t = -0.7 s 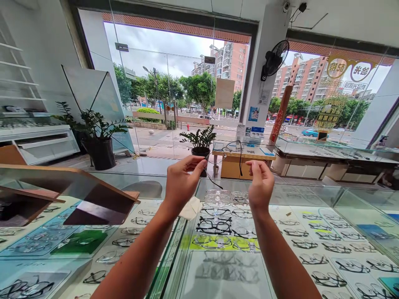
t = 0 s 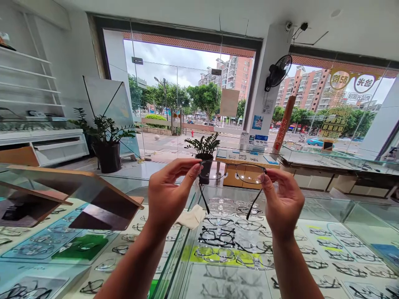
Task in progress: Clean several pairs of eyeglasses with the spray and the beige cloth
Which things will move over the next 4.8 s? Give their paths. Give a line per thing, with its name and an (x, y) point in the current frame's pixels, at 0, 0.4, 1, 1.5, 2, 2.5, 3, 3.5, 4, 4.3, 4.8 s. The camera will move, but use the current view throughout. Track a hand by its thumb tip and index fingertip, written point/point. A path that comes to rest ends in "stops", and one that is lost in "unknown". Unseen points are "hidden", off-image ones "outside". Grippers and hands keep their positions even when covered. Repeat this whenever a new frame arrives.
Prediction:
black-framed eyeglasses: (232, 172) (234, 171) (238, 171) (240, 170) (240, 169) (238, 170) (235, 170) (234, 169) (238, 170) stops
left hand: (201, 168)/(200, 163) (204, 165)/(202, 164) (209, 170)/(208, 166) (209, 170)/(208, 165) (208, 170)/(209, 166) (208, 170)/(208, 165) (205, 168)/(205, 162) (206, 167)/(206, 162) (211, 171)/(211, 166) (212, 172)/(213, 167) (210, 169)/(209, 164)
right hand: (262, 177)/(265, 173) (263, 177)/(263, 174) (269, 174)/(266, 173) (270, 174)/(269, 172) (270, 173)/(269, 170) (268, 174)/(267, 171) (265, 176)/(264, 171) (262, 172)/(261, 169) (266, 171)/(265, 167) stops

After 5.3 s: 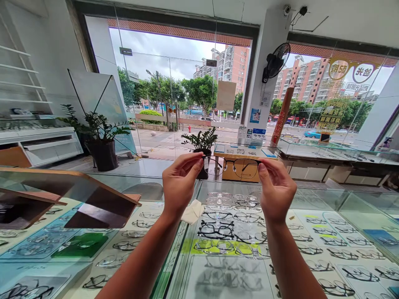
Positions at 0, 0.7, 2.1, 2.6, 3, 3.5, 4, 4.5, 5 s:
black-framed eyeglasses: (231, 164) (227, 165) (225, 185) (220, 193) (219, 209) (236, 222) (240, 209) (242, 215) (242, 221)
left hand: (204, 161)/(202, 154) (203, 162)/(203, 158) (213, 169)/(209, 166) (203, 172)/(204, 165) (210, 234)/(210, 232) (258, 277)/(251, 276) (263, 230)/(258, 234) (253, 218)/(251, 222) (253, 220)/(250, 222)
right hand: (260, 166)/(260, 160) (251, 163)/(249, 159) (232, 183)/(228, 185) (225, 197)/(225, 203) (225, 235)/(229, 233) (260, 295)/(261, 284) (293, 205)/(301, 227) (291, 195)/(296, 211) (287, 194)/(294, 211)

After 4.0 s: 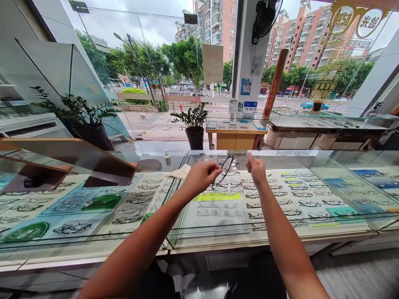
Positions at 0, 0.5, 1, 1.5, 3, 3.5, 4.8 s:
black-framed eyeglasses: (223, 171) (229, 177) (229, 181) (222, 182) stops
thin metal-framed eyeglasses: hidden hidden (233, 171) (233, 169) (206, 161) (208, 160) (212, 158)
left hand: (222, 171)/(220, 175) (227, 172)/(226, 176) (228, 175)/(226, 176) (227, 171)/(227, 172) (202, 160)/(203, 164) (206, 163)/(206, 167) (203, 163)/(204, 164)
right hand: (246, 155)/(253, 170) (256, 153)/(260, 165) (253, 153)/(259, 165) (257, 153)/(259, 165) (212, 161)/(213, 158) (210, 168)/(214, 159) (220, 164)/(220, 158)

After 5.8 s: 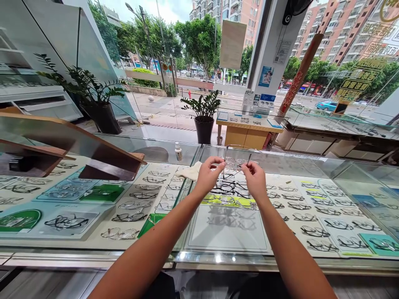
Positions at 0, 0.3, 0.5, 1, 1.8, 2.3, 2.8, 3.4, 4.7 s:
small spray bottle: (178, 152) (178, 152) (178, 152) (178, 152) (177, 153) (189, 158) (210, 166) (217, 168) (167, 154)
left hand: (226, 163)/(224, 164) (218, 157)/(216, 158) (221, 160)/(220, 161) (232, 170)/(230, 170) (183, 157)/(175, 148) unknown
right hand: (242, 165)/(243, 169) (246, 163)/(250, 166) (242, 167)/(245, 164) (230, 173)/(229, 164) (232, 172)/(229, 168) (233, 171)/(231, 167) (234, 171)/(227, 169) (232, 174)/(222, 171) (242, 166)/(235, 164)

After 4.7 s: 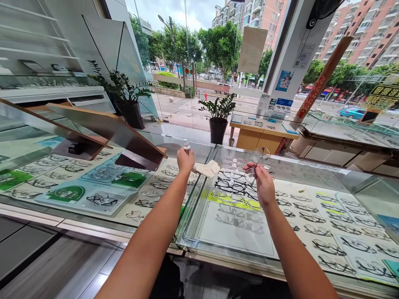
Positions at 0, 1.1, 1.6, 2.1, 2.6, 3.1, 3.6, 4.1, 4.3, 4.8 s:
thin metal-framed eyeglasses: (255, 162) (254, 162) (256, 162) (254, 162) (245, 168) (241, 170) stops
beige cloth: (207, 169) (212, 168) (206, 153) (232, 152) (250, 157) (251, 160) stops
left hand: (192, 151)/(190, 150) (205, 175)/(210, 170) (206, 151)/(202, 156) (221, 146)/(223, 148) (240, 160)/(241, 161) (243, 165)/(242, 163) (243, 165)/(243, 167) (242, 160)/(242, 167) stops
right hand: (256, 167)/(248, 164) (255, 167)/(248, 165) (257, 167)/(249, 165) (255, 167)/(247, 166) (248, 169)/(239, 171) (244, 173)/(235, 177) (244, 173)/(235, 177) (239, 176)/(232, 179) (243, 173)/(234, 178) (243, 174)/(235, 177)

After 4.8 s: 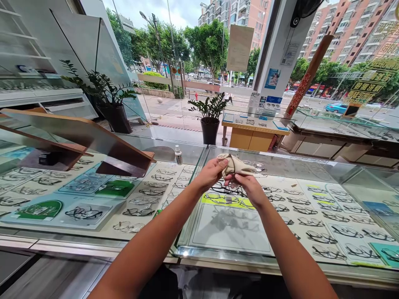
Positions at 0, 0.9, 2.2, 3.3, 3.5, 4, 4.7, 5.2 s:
thin metal-framed eyeglasses: (231, 173) (241, 169) (235, 168) (241, 168) (240, 169) (245, 169) (236, 174) (234, 176)
beige cloth: (236, 165) (226, 173) (233, 185) (238, 183) (235, 183) (237, 176) (232, 169) (230, 170)
left hand: (231, 162)/(235, 166) (221, 156)/(228, 164) (241, 178)/(237, 178) (245, 177)/(241, 175) (243, 174)/(239, 174) (236, 163)/(234, 172) (234, 170)/(233, 172) (236, 167)/(233, 171)
right hand: (234, 175)/(227, 179) (248, 176)/(241, 172) (240, 168)/(238, 168) (245, 166)/(244, 167) (243, 167)/(242, 168) (250, 163)/(248, 165) (238, 174)/(236, 179) (237, 174)/(236, 178)

